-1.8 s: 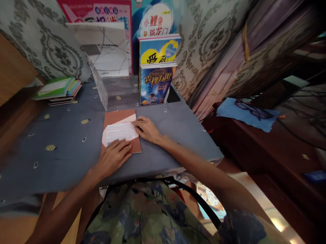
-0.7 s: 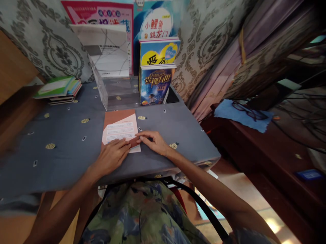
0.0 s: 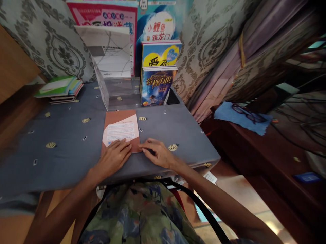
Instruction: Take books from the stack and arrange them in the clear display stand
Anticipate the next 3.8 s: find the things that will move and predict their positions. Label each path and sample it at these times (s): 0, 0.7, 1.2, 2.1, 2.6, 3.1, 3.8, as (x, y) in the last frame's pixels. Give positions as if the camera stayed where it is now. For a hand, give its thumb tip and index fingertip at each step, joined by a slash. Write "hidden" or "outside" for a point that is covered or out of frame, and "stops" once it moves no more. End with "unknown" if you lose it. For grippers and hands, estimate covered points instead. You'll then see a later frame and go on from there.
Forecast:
left hand: (130, 152)/(132, 146) (123, 160)/(130, 154) (107, 153)/(112, 149) (108, 118)/(112, 115) (107, 120)/(111, 117) (107, 118)/(110, 115) (109, 118)/(111, 115)
right hand: (143, 148)/(136, 147) (143, 153)/(138, 154) (143, 153)/(137, 153) (137, 145)/(137, 150) (102, 120)/(102, 114) (118, 122)/(118, 113) (135, 116)/(131, 112)

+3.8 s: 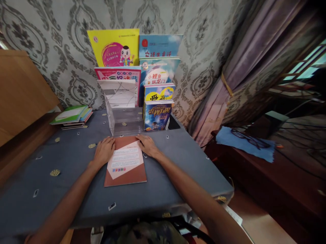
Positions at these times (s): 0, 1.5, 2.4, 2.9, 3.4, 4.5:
left hand: (113, 144)/(116, 140) (134, 146)/(140, 143) (135, 154)/(142, 152) (136, 156)/(143, 154) (135, 164)/(144, 163) (135, 184)/(146, 182)

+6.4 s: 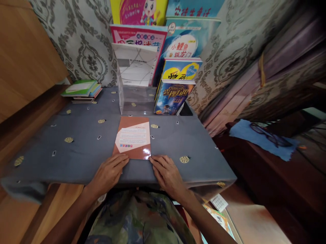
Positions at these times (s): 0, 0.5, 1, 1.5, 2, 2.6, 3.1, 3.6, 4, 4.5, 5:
left hand: (120, 165)/(132, 160) (111, 164)/(121, 159) (111, 165)/(122, 159) (112, 164)/(121, 161) (110, 165)/(122, 159) (111, 164)/(121, 159) (110, 164)/(121, 159) (111, 164)/(121, 158) (117, 163)/(127, 160) (125, 128)/(126, 123) (126, 123)/(127, 119)
right hand: (154, 166)/(145, 158) (153, 167)/(145, 158) (124, 173)/(119, 155) (113, 164)/(108, 150) (116, 145)/(113, 134) (116, 131)/(118, 121) (117, 127)/(122, 117) (134, 126)/(138, 119) (138, 126)/(139, 119) stops

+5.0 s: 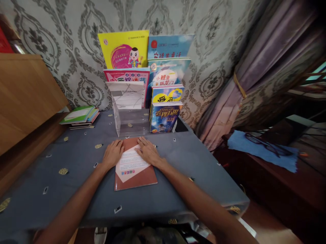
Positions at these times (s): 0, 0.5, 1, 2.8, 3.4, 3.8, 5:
brown and white picture puzzle book: (134, 163) (134, 163) (134, 172) (132, 136) (135, 136) (135, 136) (132, 128)
left hand: (122, 146)/(123, 141) (122, 146)/(123, 141) (122, 154)/(126, 148) unknown
right hand: (136, 149)/(137, 140) (141, 164)/(139, 152) (145, 193)/(141, 170) (144, 133)/(142, 138) (147, 135)/(145, 141) (147, 135)/(145, 141) (143, 132)/(144, 136)

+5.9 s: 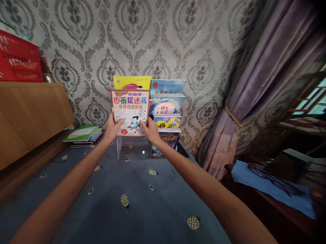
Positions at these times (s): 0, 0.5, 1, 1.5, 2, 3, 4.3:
brown and white picture puzzle book: (130, 113) (132, 97) (133, 107) (133, 114) stops
right hand: (140, 120)/(144, 124) (141, 107)/(145, 110) (143, 113)/(145, 103) (145, 119)/(145, 107) (144, 124)/(145, 114) (140, 132)/(138, 122) (137, 173)/(133, 164)

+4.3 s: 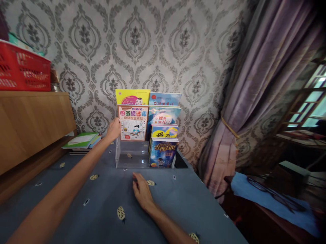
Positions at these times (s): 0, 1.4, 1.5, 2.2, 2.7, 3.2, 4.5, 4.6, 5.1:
green and white booklet: (80, 140) (80, 140) (80, 140) (80, 140) (80, 140) (80, 140) (81, 142) (81, 142) (80, 153)
left hand: (119, 123)/(121, 123) (119, 126)/(120, 123) (119, 126)/(120, 123) (107, 153)/(108, 149) (85, 154)/(84, 150) (83, 148)/(86, 142) (79, 150)/(83, 150) (80, 150)/(83, 151) (85, 162)/(85, 164)

